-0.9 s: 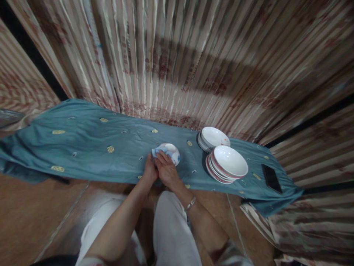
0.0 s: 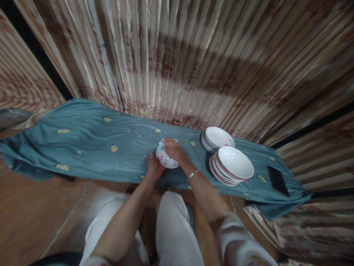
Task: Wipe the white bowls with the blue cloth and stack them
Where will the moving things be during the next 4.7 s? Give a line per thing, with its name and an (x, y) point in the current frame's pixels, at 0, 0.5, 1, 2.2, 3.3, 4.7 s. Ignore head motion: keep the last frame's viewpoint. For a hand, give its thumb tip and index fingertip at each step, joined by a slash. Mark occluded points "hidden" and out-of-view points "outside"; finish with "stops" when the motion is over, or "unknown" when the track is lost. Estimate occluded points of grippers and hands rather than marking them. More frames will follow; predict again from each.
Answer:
white floral bowl: (167, 157) (168, 157) (167, 156) (166, 156) (172, 153) (169, 155)
small light blue cloth: (161, 145) (172, 145) (176, 148) (173, 144) (161, 150) hidden
right hand: (166, 145)/(161, 145) (177, 145)/(172, 142) (179, 154)/(178, 147) (171, 150)/(172, 146) (159, 163)/(156, 160) unknown

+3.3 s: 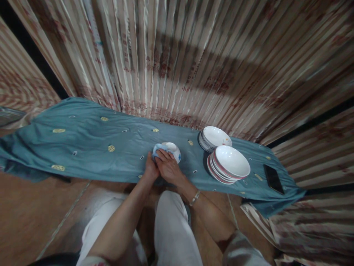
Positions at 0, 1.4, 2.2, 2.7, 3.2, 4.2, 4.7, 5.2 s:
small light blue cloth: (159, 149) hidden (175, 158) (166, 158) (158, 149) (161, 142) (177, 144) (181, 154)

